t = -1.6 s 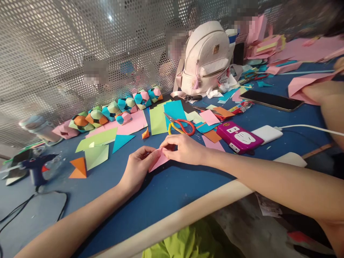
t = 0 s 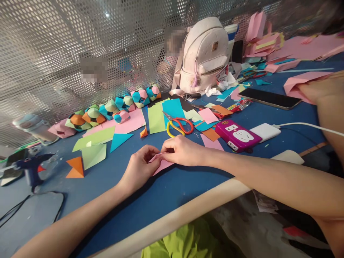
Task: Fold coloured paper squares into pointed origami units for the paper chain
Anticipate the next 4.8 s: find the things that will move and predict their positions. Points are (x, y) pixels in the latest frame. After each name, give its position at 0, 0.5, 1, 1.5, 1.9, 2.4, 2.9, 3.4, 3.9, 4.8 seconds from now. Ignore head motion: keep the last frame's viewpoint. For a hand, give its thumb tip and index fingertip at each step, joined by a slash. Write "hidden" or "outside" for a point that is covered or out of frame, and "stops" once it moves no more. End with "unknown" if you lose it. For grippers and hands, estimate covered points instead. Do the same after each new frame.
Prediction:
pink origami paper: (162, 164) (161, 159) (160, 162) (160, 161) (156, 152) (157, 149) (159, 155) (159, 156) (158, 152) (162, 160)
left hand: (162, 157)/(160, 157) (157, 155)/(157, 157) (155, 158)/(160, 154) (161, 155)/(158, 159) (154, 149)/(151, 150) (156, 149)/(147, 153) (157, 149)/(149, 153) (157, 149)/(152, 153) (156, 152)/(151, 152) (157, 153)/(156, 152)
right hand: (161, 156)/(164, 159) (163, 153)/(166, 157) (166, 154)/(167, 158) (163, 151)/(162, 156) (157, 145)/(162, 144) (160, 145)/(162, 147) (158, 149)/(158, 150) (160, 148)/(162, 151) (159, 144)/(163, 145) (160, 148)/(162, 150)

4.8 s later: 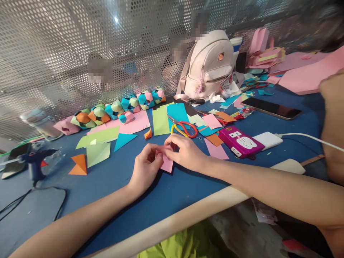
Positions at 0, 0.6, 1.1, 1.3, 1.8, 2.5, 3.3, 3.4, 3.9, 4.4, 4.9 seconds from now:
left hand: (162, 154)/(161, 153) (162, 155)/(162, 152) (162, 155)/(162, 153) (162, 154)/(162, 154) (163, 154)/(160, 153) (164, 153)/(160, 149) (164, 154)/(161, 151) (164, 153)/(162, 151) (166, 155)/(163, 149) (168, 156)/(166, 154) (164, 156)/(158, 156)
right hand: (166, 149)/(168, 151) (168, 150)/(170, 156) (161, 145)/(165, 149) (160, 152)/(164, 151) (162, 150)/(164, 153) (162, 152)/(168, 154) (167, 152)/(169, 156) (166, 152)/(169, 156) (167, 153)/(172, 158) stops

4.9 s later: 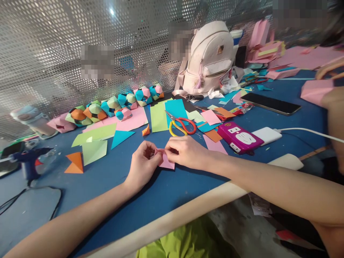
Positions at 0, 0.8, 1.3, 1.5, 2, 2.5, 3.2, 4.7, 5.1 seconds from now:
pink origami paper: (166, 160) (168, 167) (165, 159) (165, 159) (166, 159) (163, 153) stops
right hand: (167, 151)/(170, 156) (163, 154)/(165, 159) (163, 151)/(168, 154) (165, 150)/(168, 154) (165, 150)/(167, 154) (163, 147)/(164, 151) (164, 146)/(165, 150) (162, 149)/(159, 149) (163, 147)/(161, 149)

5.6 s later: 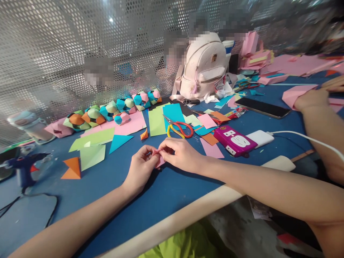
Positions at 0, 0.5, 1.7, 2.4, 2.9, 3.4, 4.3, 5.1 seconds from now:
right hand: (161, 152)/(160, 155) (160, 151)/(161, 156) (159, 153)/(163, 157) (157, 156)/(160, 155) (159, 152)/(162, 156) (160, 150)/(161, 151) (162, 151)/(168, 155) (159, 150)/(164, 157)

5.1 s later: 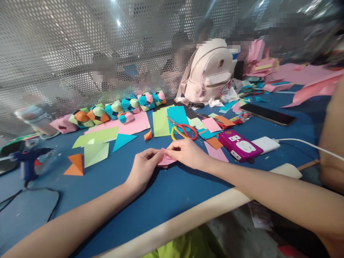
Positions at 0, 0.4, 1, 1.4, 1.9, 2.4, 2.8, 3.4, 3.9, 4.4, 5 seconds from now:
left hand: (166, 151)/(166, 157) (167, 152)/(166, 156) (167, 151)/(166, 156) (161, 150)/(162, 155) (164, 151)/(164, 153) (163, 150)/(164, 154) (161, 148)/(162, 153) (161, 148)/(161, 153) (163, 151)/(161, 154) (165, 154)/(162, 155) (161, 155)/(158, 154)

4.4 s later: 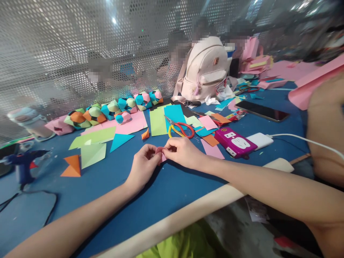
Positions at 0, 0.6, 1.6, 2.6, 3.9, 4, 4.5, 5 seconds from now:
pink origami paper: (161, 154) (158, 155) (156, 155) (163, 145) (163, 145) (163, 145) (163, 145) hidden
small orange origami unit: (146, 135) (146, 135) (146, 135) (146, 135) (144, 134) (144, 134) (146, 134) (168, 145)
left hand: (162, 153)/(159, 154) (158, 154)/(155, 153) (156, 154)/(155, 153) (144, 139)/(144, 136) (147, 139)/(145, 139) (147, 139)/(145, 139) (147, 139)/(149, 139) (161, 155)/(167, 152)
right hand: (163, 150)/(168, 155) (163, 151)/(169, 158) (163, 153)/(172, 159) (171, 130)/(178, 140) (172, 142)/(168, 147) (172, 143)/(168, 148) (171, 140)/(166, 143) (161, 146)/(164, 146)

